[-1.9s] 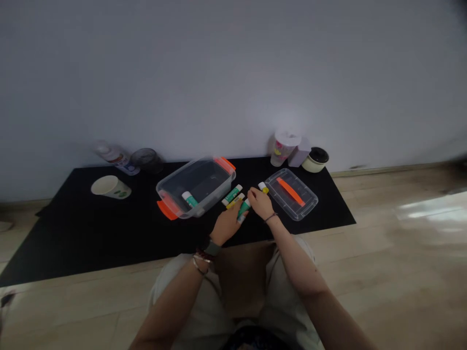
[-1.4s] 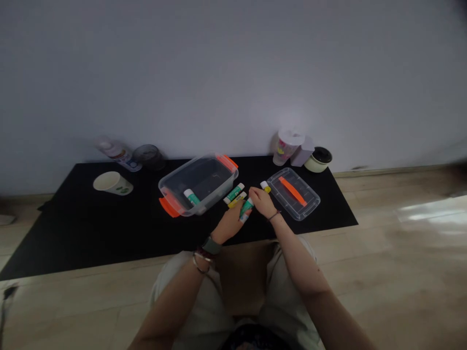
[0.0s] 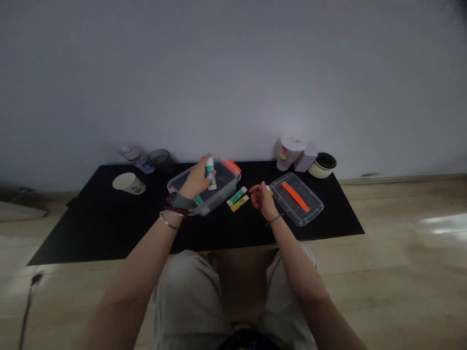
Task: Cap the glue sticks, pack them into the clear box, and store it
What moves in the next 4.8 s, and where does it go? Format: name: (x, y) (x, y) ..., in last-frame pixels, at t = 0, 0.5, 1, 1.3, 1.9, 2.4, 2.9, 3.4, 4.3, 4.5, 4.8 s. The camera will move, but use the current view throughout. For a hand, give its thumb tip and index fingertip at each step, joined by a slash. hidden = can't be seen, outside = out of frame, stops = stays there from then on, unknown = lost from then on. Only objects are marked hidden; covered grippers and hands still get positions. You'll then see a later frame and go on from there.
green and white glue stick: (211, 174) (207, 183) (203, 191) (200, 196) stops
green and white glue stick: (236, 196) (236, 196) (236, 196) (236, 196) (241, 192) (242, 190) (245, 205) stops
white glue stick cap: (267, 189) (267, 189) (267, 189) (267, 188) (266, 188) (263, 186) (255, 186) (259, 184) (252, 189) (250, 191) (252, 195)
left hand: (214, 173)/(209, 155) (213, 195)/(211, 185) (214, 190)/(211, 186) (236, 190)/(239, 186) (239, 196)/(239, 196) (241, 194)/(240, 193) (246, 201)/(247, 202) (244, 199)/(247, 204) (241, 199)/(245, 202) (240, 197)/(244, 202) (249, 204)/(250, 204)
right hand: (263, 179)/(251, 192) (262, 179)/(252, 193) (263, 179)/(252, 193) (253, 186)/(254, 193) (267, 188)/(270, 187) (262, 188)/(265, 186) (256, 185)/(253, 184) (260, 180)/(262, 185) (252, 189)/(250, 185) (249, 192)/(249, 189) (251, 187)/(250, 192)

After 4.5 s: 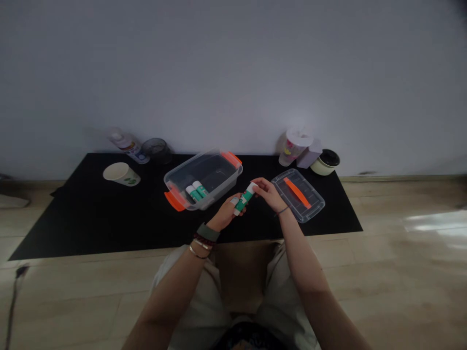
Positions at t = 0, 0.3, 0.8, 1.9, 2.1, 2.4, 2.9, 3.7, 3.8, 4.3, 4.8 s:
green and white glue stick: (244, 201) (248, 200) (248, 203) (248, 204) (246, 202) (247, 205) (246, 204) (216, 171) (215, 177) (214, 181) (212, 183)
white glue stick cap: (253, 187) (255, 191) (251, 194) (250, 194) (250, 194) (249, 194) (235, 181) (213, 162) (213, 170) hidden hidden
left hand: (243, 192)/(247, 197) (253, 200)/(253, 199) (252, 204)/(251, 198) (251, 206)/(248, 198) (252, 202)/(252, 199) (250, 207)/(247, 200) (251, 206)/(249, 201) (218, 175)/(211, 165) (218, 181)/(211, 164) (217, 185)/(211, 176) (216, 182)/(210, 176)
right hand: (253, 187)/(252, 184) (255, 183)/(253, 188) (252, 184)/(256, 196) (251, 187)/(254, 197) (251, 186)/(255, 196) (251, 190)/(254, 199) (248, 189)/(254, 197) (270, 171)/(258, 183) (269, 171)/(258, 183) (268, 173)/(258, 183) (265, 175)/(258, 184)

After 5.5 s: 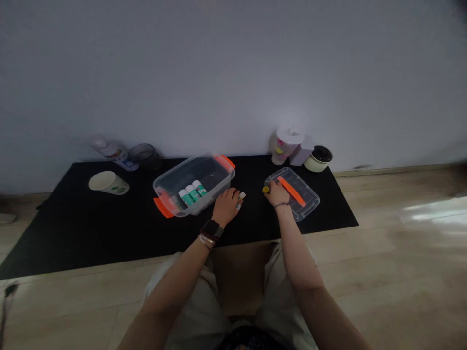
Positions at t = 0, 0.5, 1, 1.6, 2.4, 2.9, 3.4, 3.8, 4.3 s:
yellow glue stick: (240, 198) (240, 199) (241, 201) (241, 201) (240, 204) (242, 206) (244, 205) (244, 206) (206, 166)
yellow glue stick cap: (266, 190) (253, 193) (248, 191) (247, 195) (244, 199) (245, 201) (246, 201) (246, 201) (204, 156)
left hand: (240, 201)/(240, 193) (241, 201)/(240, 195) (244, 200)/(246, 200) (247, 199)/(248, 204) (244, 203)/(245, 208) (245, 205)/(246, 206) (245, 206)/(247, 204) (246, 206)/(248, 202) (212, 166)/(204, 162)
right hand: (265, 195)/(269, 186) (254, 197)/(253, 191) (246, 194)/(247, 190) (244, 186)/(249, 191) (244, 188)/(247, 196) (247, 189)/(243, 189) stops

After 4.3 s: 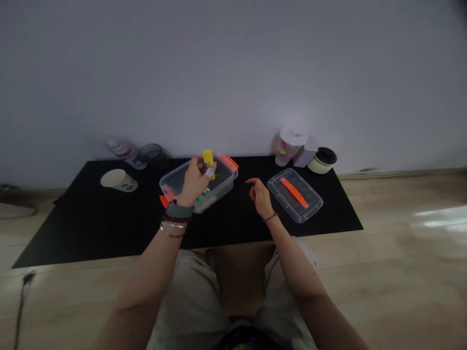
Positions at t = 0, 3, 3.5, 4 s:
green and white glue stick: hidden (219, 195) (228, 200) (228, 202)
green and white glue stick: hidden (226, 194) (233, 201) (232, 212)
yellow glue stick: (209, 165) (234, 193) (241, 203) (245, 210)
white glue stick cap: hidden (224, 186) (232, 193) (231, 202)
yellow glue stick cap: (208, 156) (232, 187) (240, 196) (244, 202)
clear box with orange latches: (199, 184) (225, 188) (238, 195) (240, 194)
left hand: (216, 166)/(208, 161) (196, 192)/(197, 190) (211, 193)/(211, 192) (210, 192)/(213, 192)

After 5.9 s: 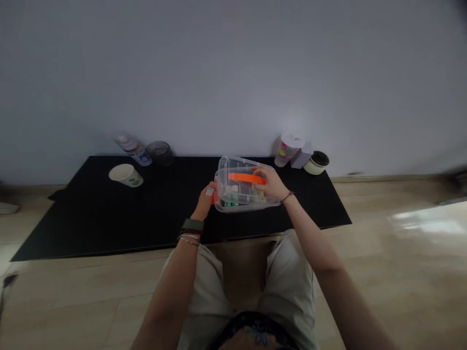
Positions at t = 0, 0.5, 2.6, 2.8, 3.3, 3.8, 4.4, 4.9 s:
right hand: (254, 185)/(253, 178) (247, 190)/(245, 184) (274, 180)/(273, 179) (271, 181)/(274, 176) (269, 182)/(276, 174) (270, 181)/(273, 174) stops

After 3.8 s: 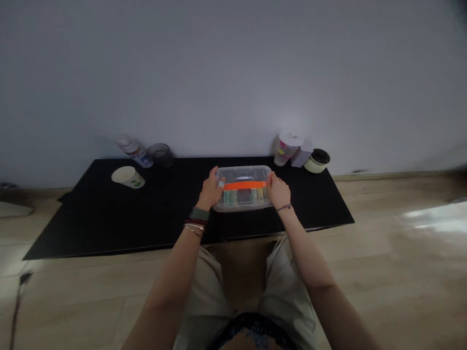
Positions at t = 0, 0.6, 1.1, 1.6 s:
left hand: (223, 179)/(217, 168) (217, 185)/(204, 180) (218, 186)/(214, 177) unknown

